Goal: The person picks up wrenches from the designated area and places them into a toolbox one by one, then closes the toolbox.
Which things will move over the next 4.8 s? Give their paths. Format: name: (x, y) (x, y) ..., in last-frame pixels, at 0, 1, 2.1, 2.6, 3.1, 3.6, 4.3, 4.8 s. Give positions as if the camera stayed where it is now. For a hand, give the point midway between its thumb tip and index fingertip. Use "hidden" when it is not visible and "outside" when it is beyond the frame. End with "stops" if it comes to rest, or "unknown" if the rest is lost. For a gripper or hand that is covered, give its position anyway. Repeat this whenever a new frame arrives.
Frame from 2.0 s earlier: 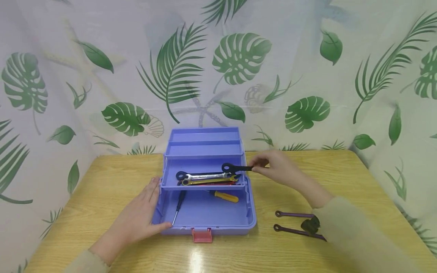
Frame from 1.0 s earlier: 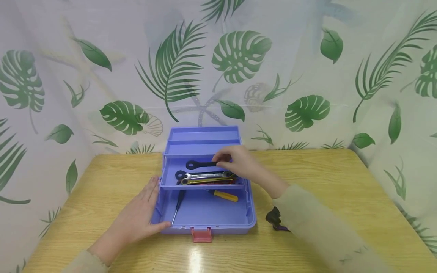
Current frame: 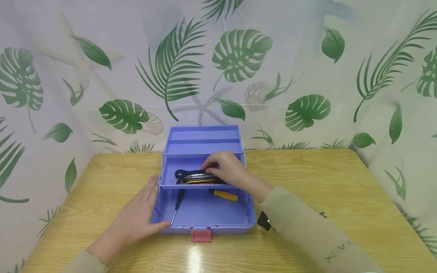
right hand: (212, 167) (212, 167) (225, 159) (241, 157) (256, 159) (270, 167) (286, 177) (290, 185)

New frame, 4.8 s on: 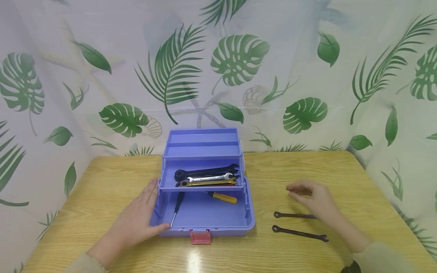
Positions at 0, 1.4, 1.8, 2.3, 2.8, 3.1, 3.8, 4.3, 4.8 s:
small purple wrench: (299, 216) (299, 216) (300, 216) (300, 215) (298, 214) (297, 213) (296, 210) (291, 200) (283, 190)
right hand: (288, 187) (296, 205) (297, 208) (297, 209) (296, 209) (296, 210) (295, 208) (290, 199) (284, 188)

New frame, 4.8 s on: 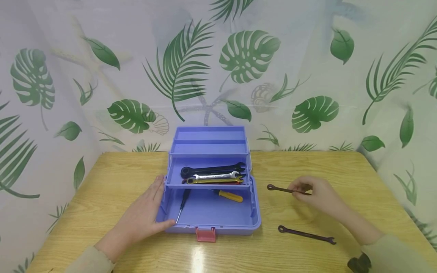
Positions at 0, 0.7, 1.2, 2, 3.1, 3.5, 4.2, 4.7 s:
small purple wrench: (292, 191) (278, 184) (264, 180) (240, 172) (215, 176) stops
right hand: (291, 188) (279, 182) (268, 178) (248, 170) (225, 173) (223, 172) (222, 170) (227, 170)

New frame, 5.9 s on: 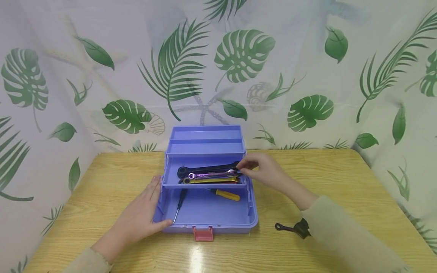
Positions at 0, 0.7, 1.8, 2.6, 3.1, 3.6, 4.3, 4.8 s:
longer purple wrench: (292, 230) (292, 230) (292, 230) (292, 230) (292, 230) (292, 230) (304, 230) (305, 228)
right hand: (245, 167) (261, 170) (285, 190) (294, 204) (298, 211) (297, 217) (297, 222) (298, 222)

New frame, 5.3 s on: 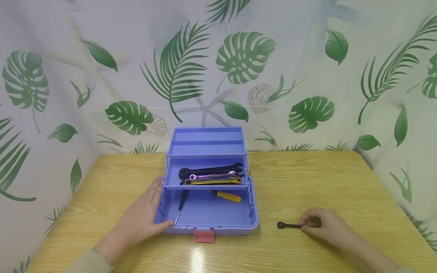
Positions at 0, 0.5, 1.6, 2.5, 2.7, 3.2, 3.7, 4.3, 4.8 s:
longer purple wrench: (305, 226) (301, 214) (273, 178) (242, 170) (234, 171) (222, 173) (214, 176) stops
right hand: (300, 221) (296, 209) (272, 176) (246, 167) (241, 168) (230, 171) (221, 173) (220, 173) (221, 169)

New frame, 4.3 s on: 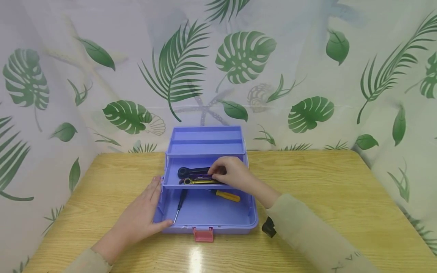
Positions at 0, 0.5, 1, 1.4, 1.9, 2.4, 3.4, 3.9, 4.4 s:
left hand: (179, 194) (179, 195) (179, 195) (177, 187) (176, 167) (174, 154) (181, 150) stops
right hand: (219, 173) (220, 169) (228, 167) (238, 160) (249, 149) (253, 148) (247, 150) stops

